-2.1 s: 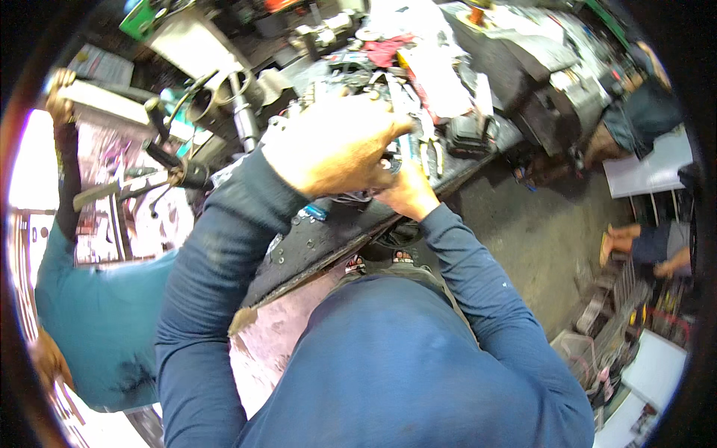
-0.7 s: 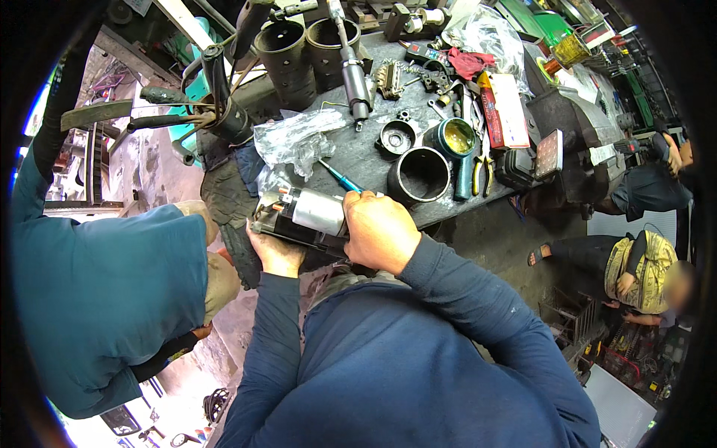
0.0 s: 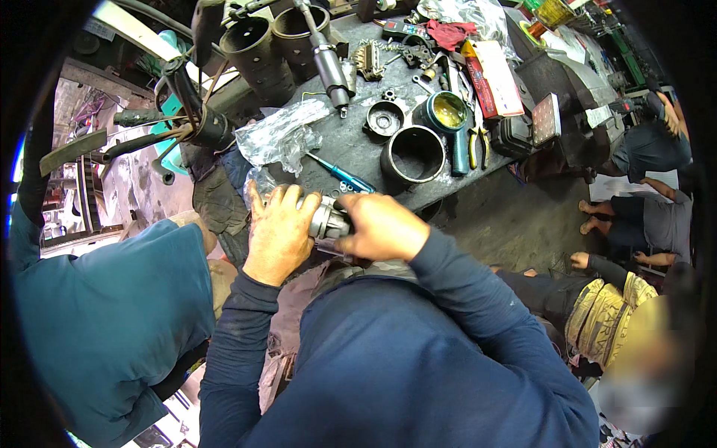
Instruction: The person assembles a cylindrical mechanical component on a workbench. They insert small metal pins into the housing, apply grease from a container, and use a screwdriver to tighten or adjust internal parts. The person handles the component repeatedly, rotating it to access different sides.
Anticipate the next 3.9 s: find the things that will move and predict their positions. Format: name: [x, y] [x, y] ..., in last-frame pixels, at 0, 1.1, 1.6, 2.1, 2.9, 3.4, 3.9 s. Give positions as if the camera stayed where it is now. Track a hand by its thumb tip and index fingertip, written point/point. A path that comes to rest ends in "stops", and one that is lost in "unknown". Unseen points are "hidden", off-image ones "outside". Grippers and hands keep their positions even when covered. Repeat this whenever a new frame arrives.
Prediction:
silver and black starter motor: [314, 218] [329, 223] [331, 219] [335, 222] hidden hidden hidden
blue-handled screwdriver: [342, 176] [413, 223] [393, 199] [348, 192] hidden hidden hidden
left hand: [301, 228]/[317, 193] [342, 250]/[326, 191] [344, 241]/[319, 198] [333, 241]/[317, 199] [318, 214]/[265, 207] [311, 203]/[257, 210] [428, 172]/[415, 178]
right hand: [347, 238]/[347, 212] [436, 244]/[426, 230] [416, 229]/[413, 203] [372, 223]/[369, 199] unknown

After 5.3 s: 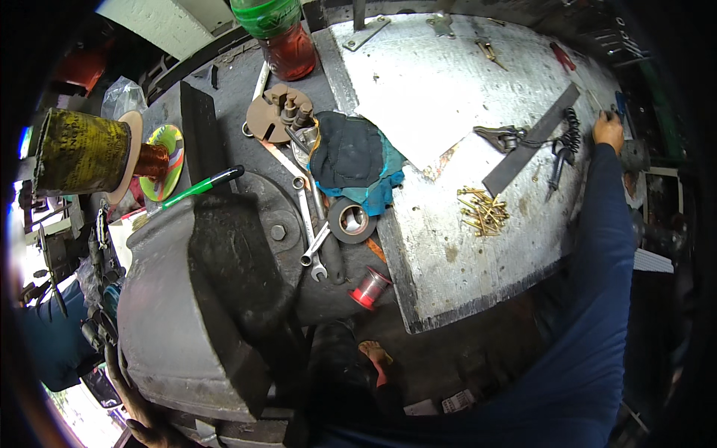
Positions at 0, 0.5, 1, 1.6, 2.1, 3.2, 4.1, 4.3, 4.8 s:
silver and black starter motor: hidden hidden [101, 340] [101, 340] [105, 325] [110, 318] stops
long red-handled screwdriver: [577, 76] [621, 60] outside [135, 349] [145, 341] [139, 354] [145, 346] stops
left hand: [116, 416]/[102, 347] [137, 411]/[122, 334] outside/[94, 438] [117, 358]/[126, 357] [89, 326]/[94, 315] [91, 308]/[94, 300] stops

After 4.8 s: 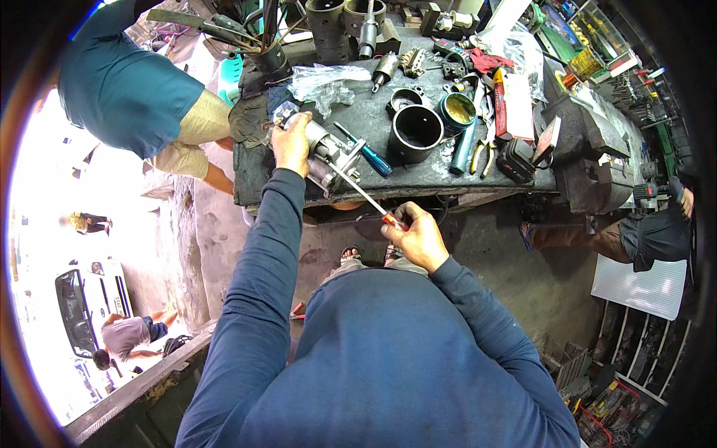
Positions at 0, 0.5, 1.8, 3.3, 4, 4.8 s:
long red-handled screwdriver: [371, 204] [371, 203] [379, 195] [367, 203] [374, 197] [387, 194]
right hand: [384, 219]/[392, 217] [385, 217]/[385, 223] [388, 214]/[394, 212] [385, 218]/[384, 224] [392, 222]/[396, 210] [401, 215]/[403, 208]

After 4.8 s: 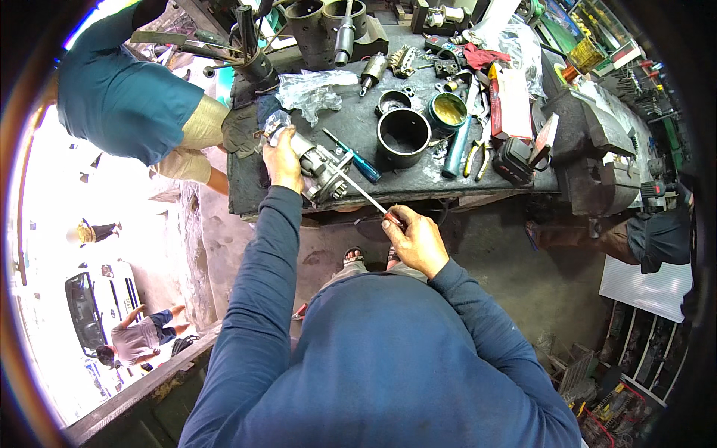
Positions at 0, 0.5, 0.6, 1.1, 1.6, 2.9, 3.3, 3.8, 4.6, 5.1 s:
long red-handled screwdriver: [373, 202] [373, 200] [373, 199] [373, 198] [376, 195] [390, 193] [368, 179] [366, 162] stops
right hand: [388, 223]/[391, 215] [388, 221]/[392, 213] [388, 221]/[393, 213] [390, 221]/[396, 208] [391, 216]/[399, 202] [392, 228]/[400, 230] [356, 209]/[352, 193] [349, 187]/[351, 183] [351, 191]/[357, 189] [352, 191]/[357, 192]

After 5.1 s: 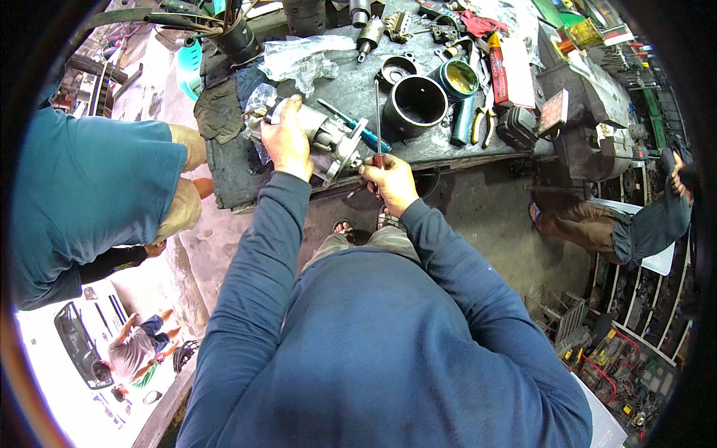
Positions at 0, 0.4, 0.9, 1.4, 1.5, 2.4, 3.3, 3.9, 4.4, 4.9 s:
silver and black starter motor: [316, 137] [313, 133] [305, 133] [303, 134] [305, 133] [300, 144] stops
long red-handled screwdriver: [378, 132] [373, 135] [380, 133] [485, 54] [489, 62] [483, 69] stops
left hand: [294, 98]/[288, 99] [289, 96]/[285, 99] [280, 103]/[275, 104] [274, 114]/[280, 110] stops
right hand: [360, 166]/[364, 167] [357, 165]/[358, 164] [387, 159]/[393, 149] [493, 76]/[498, 59] [490, 70]/[492, 57] [356, 166]/[356, 166] stops

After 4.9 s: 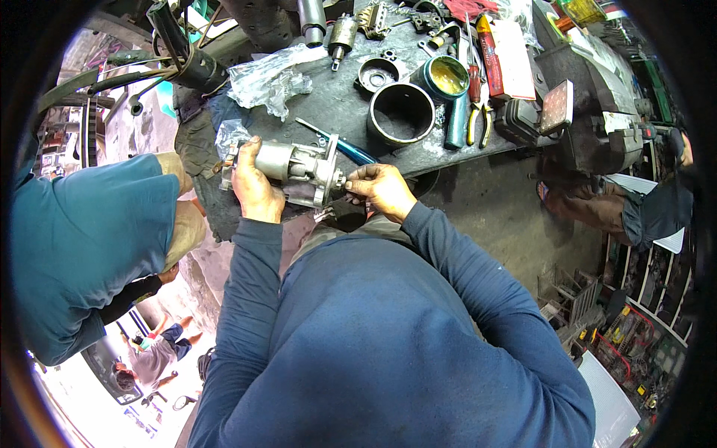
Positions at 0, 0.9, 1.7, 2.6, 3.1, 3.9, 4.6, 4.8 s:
long red-handled screwdriver: [473, 59] [473, 59] [473, 59] [473, 59] [468, 52] [399, 181] [384, 177] [384, 174]
left hand: [252, 141]/[258, 138] [255, 141]/[259, 140] [254, 142]/[258, 140] [251, 145]/[253, 140] [245, 145]/[251, 142] [272, 132]/[249, 135] [272, 119]/[253, 127] [271, 120]/[254, 128]
right hand: [348, 185]/[349, 181] [347, 184]/[346, 180] [347, 187]/[345, 181] [367, 190]/[367, 181] [472, 61]/[476, 59] [430, 205]/[420, 180] [411, 191]/[402, 180] [411, 188]/[402, 176]

